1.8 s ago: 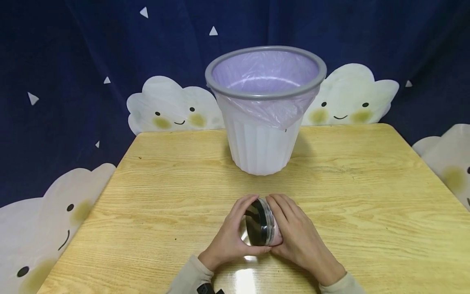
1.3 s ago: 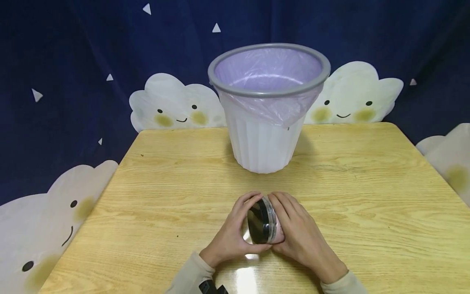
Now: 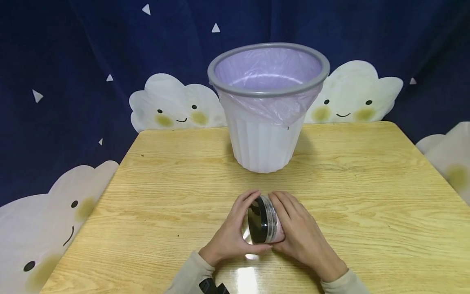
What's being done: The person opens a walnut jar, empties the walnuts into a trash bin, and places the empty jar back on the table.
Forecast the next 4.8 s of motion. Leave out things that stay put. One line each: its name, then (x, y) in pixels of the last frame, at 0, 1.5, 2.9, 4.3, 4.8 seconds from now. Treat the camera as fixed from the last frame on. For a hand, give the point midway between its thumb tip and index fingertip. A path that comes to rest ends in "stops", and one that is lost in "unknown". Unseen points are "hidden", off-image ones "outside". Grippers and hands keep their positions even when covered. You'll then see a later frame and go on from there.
round black jar lid: (257, 220) (242, 216) (241, 216) stops
clear plastic walnut jar: (276, 221) (284, 204) (291, 201) (304, 192) (318, 174)
left hand: (267, 219) (253, 214) (255, 214) (225, 145) (210, 105)
right hand: (271, 218) (287, 205) (292, 201) (305, 191) (318, 175)

